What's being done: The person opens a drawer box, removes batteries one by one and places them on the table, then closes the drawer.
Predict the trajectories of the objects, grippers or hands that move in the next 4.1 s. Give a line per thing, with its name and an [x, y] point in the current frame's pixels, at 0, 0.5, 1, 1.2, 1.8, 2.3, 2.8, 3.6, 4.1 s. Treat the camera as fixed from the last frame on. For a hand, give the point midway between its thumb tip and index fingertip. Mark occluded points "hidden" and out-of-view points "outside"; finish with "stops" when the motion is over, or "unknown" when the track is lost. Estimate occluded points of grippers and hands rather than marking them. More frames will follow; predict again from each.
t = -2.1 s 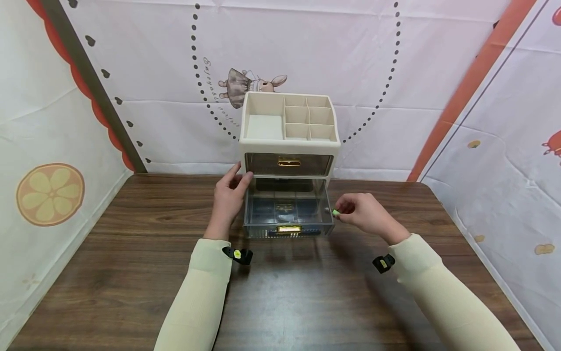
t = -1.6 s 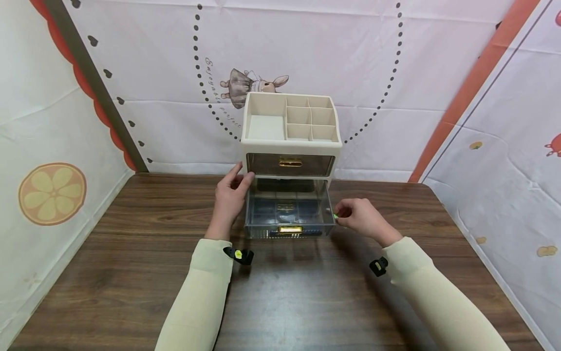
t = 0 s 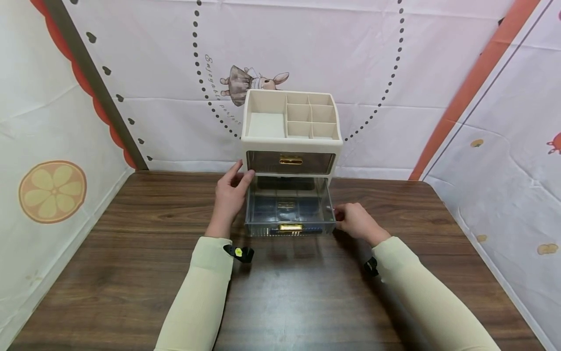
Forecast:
right hand: [330, 222] [330, 222] [331, 222] [330, 223] [331, 220] [329, 211] [328, 201] [318, 200] [306, 208]

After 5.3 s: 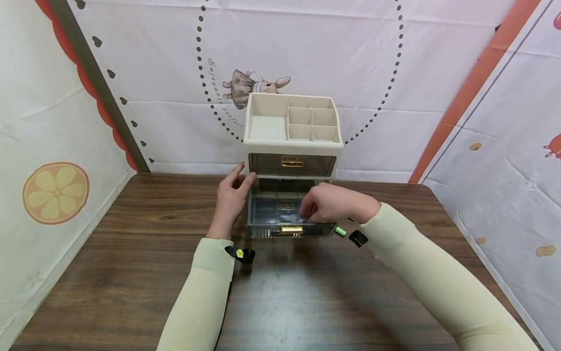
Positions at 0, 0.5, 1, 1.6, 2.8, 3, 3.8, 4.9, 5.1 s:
bright blue battery: hidden hidden hidden hidden [301, 209] [303, 213] [300, 214] [320, 200] [327, 198]
right hand: [300, 221] [299, 221] [299, 221] [307, 218] [298, 217] [305, 216] [297, 216] [317, 202] [324, 201]

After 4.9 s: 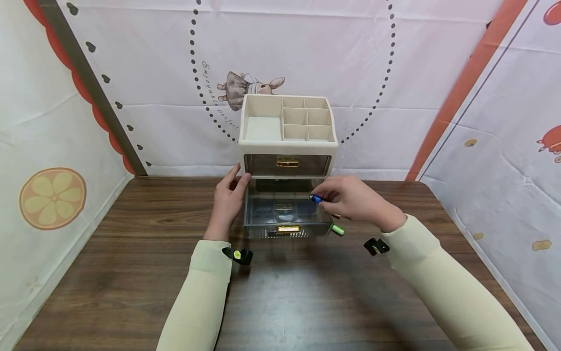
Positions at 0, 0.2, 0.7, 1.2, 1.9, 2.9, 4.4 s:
bright blue battery: [316, 199] [323, 197] [337, 197] [344, 202] [346, 214] [346, 227] hidden
right hand: [313, 201] [320, 200] [334, 200] [342, 206] [345, 217] [344, 228] [329, 227]

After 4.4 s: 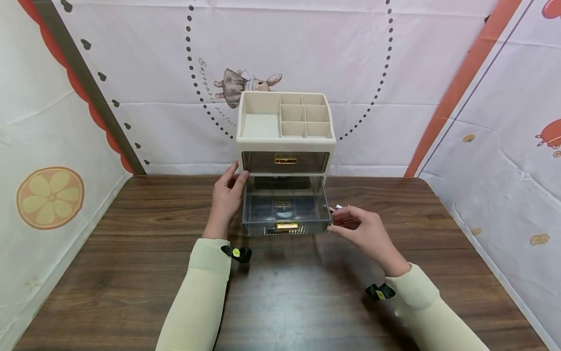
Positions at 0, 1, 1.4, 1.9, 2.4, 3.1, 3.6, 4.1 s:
right hand: [327, 224] [325, 225] [327, 214] [316, 199] [296, 196] [280, 205] [274, 215] [272, 221]

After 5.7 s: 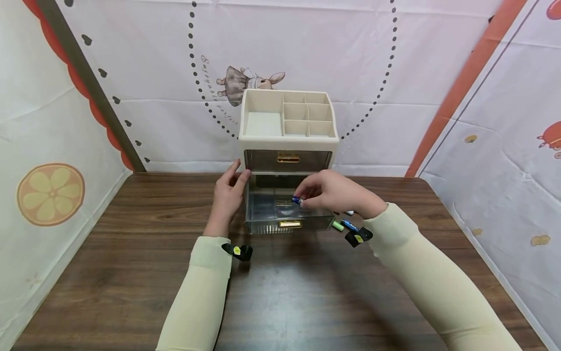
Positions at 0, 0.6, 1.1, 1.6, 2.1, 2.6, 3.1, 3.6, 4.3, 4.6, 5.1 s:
dark navy battery: [297, 200] [322, 197] [344, 199] [354, 208] [359, 216] [358, 224] [358, 225] [362, 230] hidden hidden hidden
right hand: [295, 203] [320, 200] [343, 202] [353, 210] [358, 219] [358, 225] [358, 225] [350, 218] [329, 224] [327, 224] [327, 215]

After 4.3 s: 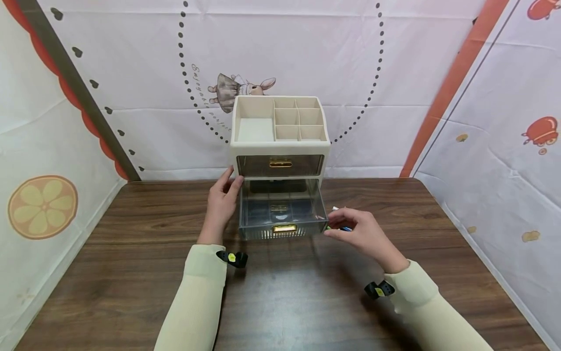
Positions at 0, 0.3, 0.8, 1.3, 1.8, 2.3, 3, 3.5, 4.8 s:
clear plastic drawer with gold handle: [283, 214] [283, 214] [283, 206] [281, 196] [279, 189] stops
left hand: [232, 170] [232, 170] [232, 170] [232, 170] [232, 170] [238, 174] [237, 173] [236, 173] [234, 190]
right hand: [323, 227] [321, 227] [320, 218] [315, 202] [312, 190] [312, 187] [309, 180] stops

